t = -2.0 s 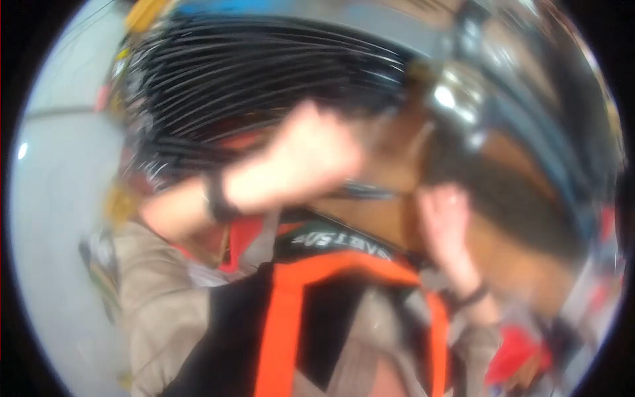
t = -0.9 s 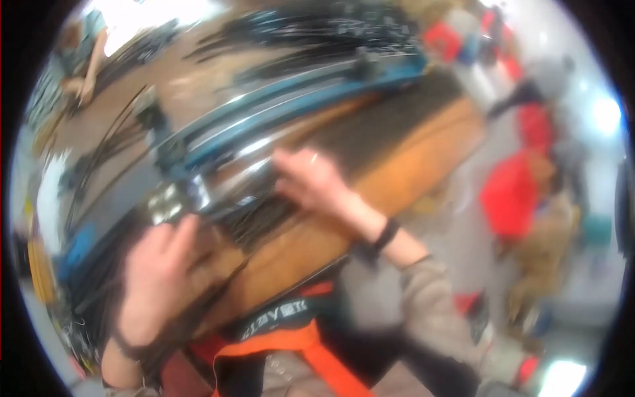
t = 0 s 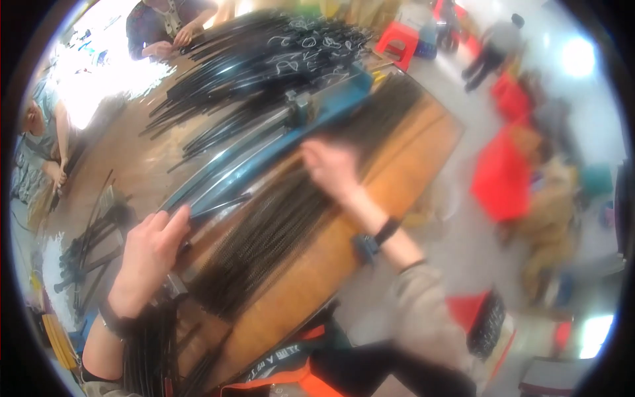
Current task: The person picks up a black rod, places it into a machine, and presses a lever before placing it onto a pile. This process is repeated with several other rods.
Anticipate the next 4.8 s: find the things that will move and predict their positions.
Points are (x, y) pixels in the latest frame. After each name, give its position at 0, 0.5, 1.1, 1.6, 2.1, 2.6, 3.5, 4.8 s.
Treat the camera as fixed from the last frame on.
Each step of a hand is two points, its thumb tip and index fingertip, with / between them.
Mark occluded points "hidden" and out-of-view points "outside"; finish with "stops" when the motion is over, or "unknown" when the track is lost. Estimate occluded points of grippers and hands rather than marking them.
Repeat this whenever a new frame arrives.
black rod: (154, 228) (94, 290) (51, 311) (74, 337) (88, 301) (97, 302) (96, 296) hidden
left hand: (184, 233)/(191, 213) (130, 273)/(133, 253) (56, 316)/(47, 306) (77, 338)/(69, 328) (114, 265)/(114, 262) (130, 253)/(130, 251) (127, 253)/(128, 255) (131, 333)/(128, 334)
right hand: (286, 166)/(286, 152) (236, 216)/(228, 196) (137, 222)/(135, 219) (131, 246)/(131, 244) (274, 119)/(271, 116) (282, 114)/(281, 109) (213, 230)/(195, 224) (233, 269)/(229, 271)

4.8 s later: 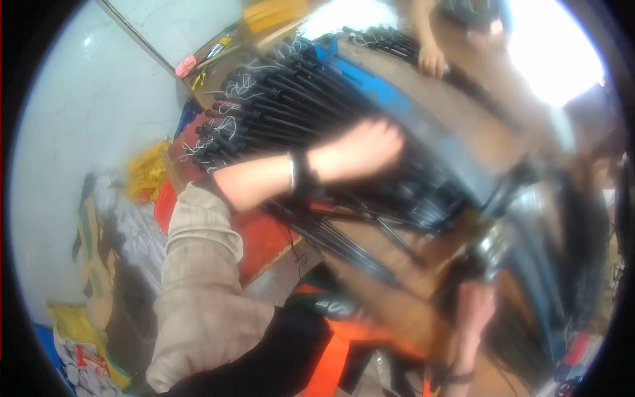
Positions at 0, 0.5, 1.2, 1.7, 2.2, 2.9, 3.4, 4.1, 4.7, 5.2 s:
black rod: hidden (354, 186) (406, 234) (430, 250) (534, 253) (537, 263) (518, 214) (480, 171) (407, 68) (367, 69)
left hand: (388, 152)/(387, 148) (403, 215)/(411, 211) (421, 262)/(431, 263) (432, 270)/(438, 271) (524, 269)/(539, 284) (524, 290)/(535, 296) (509, 223)/(526, 243) (480, 193)/(503, 199) (405, 77)/(412, 63) (402, 90)/(412, 82)
right hand: (468, 288)/(469, 287) (457, 290)/(462, 280) (451, 300)/(459, 290) (453, 308)/(470, 306) (516, 326)/(529, 321) (530, 334)/(543, 334) (526, 312)/(525, 309) (517, 277)/(533, 272) (516, 183)/(517, 178) (537, 237)/(537, 236)

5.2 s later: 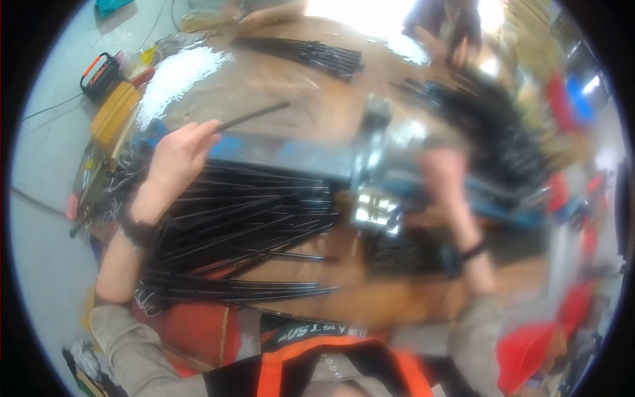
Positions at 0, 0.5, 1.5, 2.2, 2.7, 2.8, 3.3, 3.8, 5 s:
black rod: (179, 142) (240, 136) (269, 134) (270, 134) (269, 134) (269, 134) (270, 134) (268, 109) (71, 189)
left hand: (214, 139)/(219, 125) (339, 147)/(332, 148) (333, 146)/(325, 146) (334, 147)/(326, 147) (334, 147)/(325, 147) (334, 147)/(325, 147) (335, 147)/(325, 146) (344, 129)/(326, 135) (59, 201)/(66, 199)
right hand: (427, 162)/(426, 161) (492, 190)/(493, 187) (419, 216)/(421, 200) (420, 220)/(418, 206) (420, 220)/(417, 205) (421, 220)/(418, 206) (420, 217)/(419, 200) (394, 266)/(400, 256) (405, 251)/(405, 247)

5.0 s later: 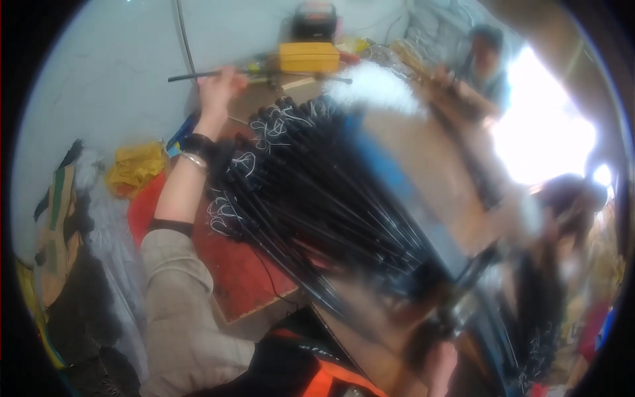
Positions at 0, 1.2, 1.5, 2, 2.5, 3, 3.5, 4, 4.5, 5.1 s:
black rod: hidden (288, 234) (317, 255) (364, 293) (410, 312) (488, 309) (486, 316) (482, 297) (480, 190) (418, 169)
left hand: (235, 67)/(239, 73) (337, 289)/(345, 285) (373, 312)/(380, 310) (380, 324)/(408, 329) (410, 325)/(430, 332) (480, 319)/(489, 325) (478, 328)/(488, 333) (477, 301)/(489, 307) (476, 193)/(482, 184) (416, 177)/(421, 167)
right hand: (432, 352)/(435, 349) (427, 353)/(428, 349) (420, 350)/(419, 346) (426, 359)/(428, 353) (431, 364)/(448, 358) (476, 363)/(490, 358) (482, 369)/(496, 369) (477, 354)/(494, 348) (488, 300)/(491, 297) (470, 263)/(472, 261)

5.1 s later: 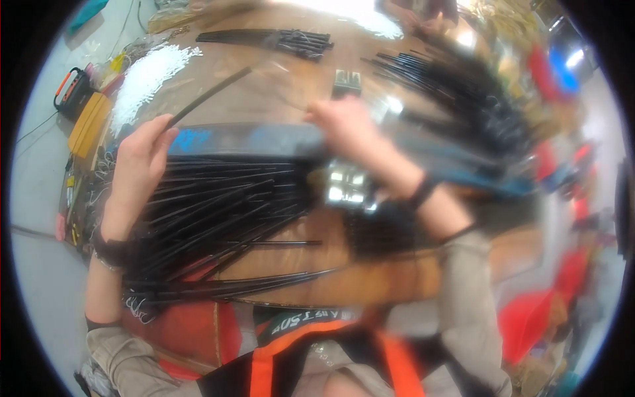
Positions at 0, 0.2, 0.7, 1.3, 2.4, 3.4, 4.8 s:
black rod: (164, 127) (156, 137) (220, 133) (218, 130) (226, 89) hidden (226, 75)
black rod: hidden hidden hidden hidden hidden (225, 286) (365, 142)
left hand: (168, 135)/(167, 121) (175, 137)/(176, 124) (300, 132)/(294, 132) (301, 127)/(292, 129) (257, 109)/(261, 95) (299, 270)/(299, 265) (372, 161)/(403, 154)
right hand: (320, 121)/(321, 117) (407, 134)/(406, 135) (472, 154)/(472, 151) (425, 183)/(425, 167) (366, 241)/(370, 226) (356, 256)/(355, 250) (448, 192)/(461, 177)

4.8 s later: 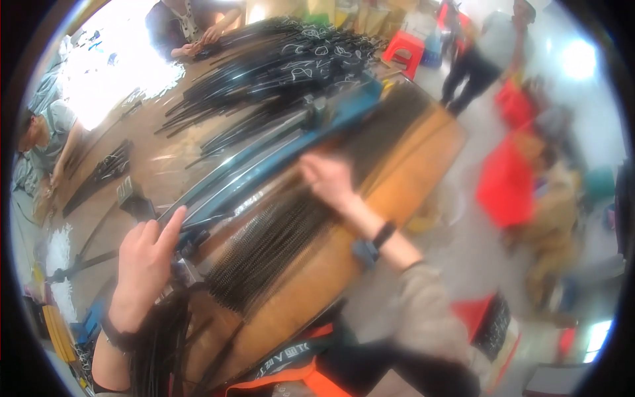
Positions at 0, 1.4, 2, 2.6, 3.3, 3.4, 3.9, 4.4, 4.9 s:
black rod: (149, 241) (59, 282) (80, 316) (96, 311) (109, 282) (110, 280) (104, 275) (109, 269) hidden
left hand: (170, 244)/(185, 215) (68, 291)/(60, 274) (84, 319)/(76, 307) (108, 292)/(105, 276) (145, 236)/(145, 234) (147, 235)/(146, 234) (138, 237)/(136, 241) (136, 234)/(135, 235) (150, 304)/(146, 304)
right hand: (283, 183)/(281, 160) (233, 193)/(227, 184) (130, 227)/(126, 217) (271, 126)/(267, 124) (289, 123)/(282, 115) (273, 143)/(261, 132) (233, 228)/(218, 212) (222, 232)/(214, 219) (255, 286)/(248, 280)

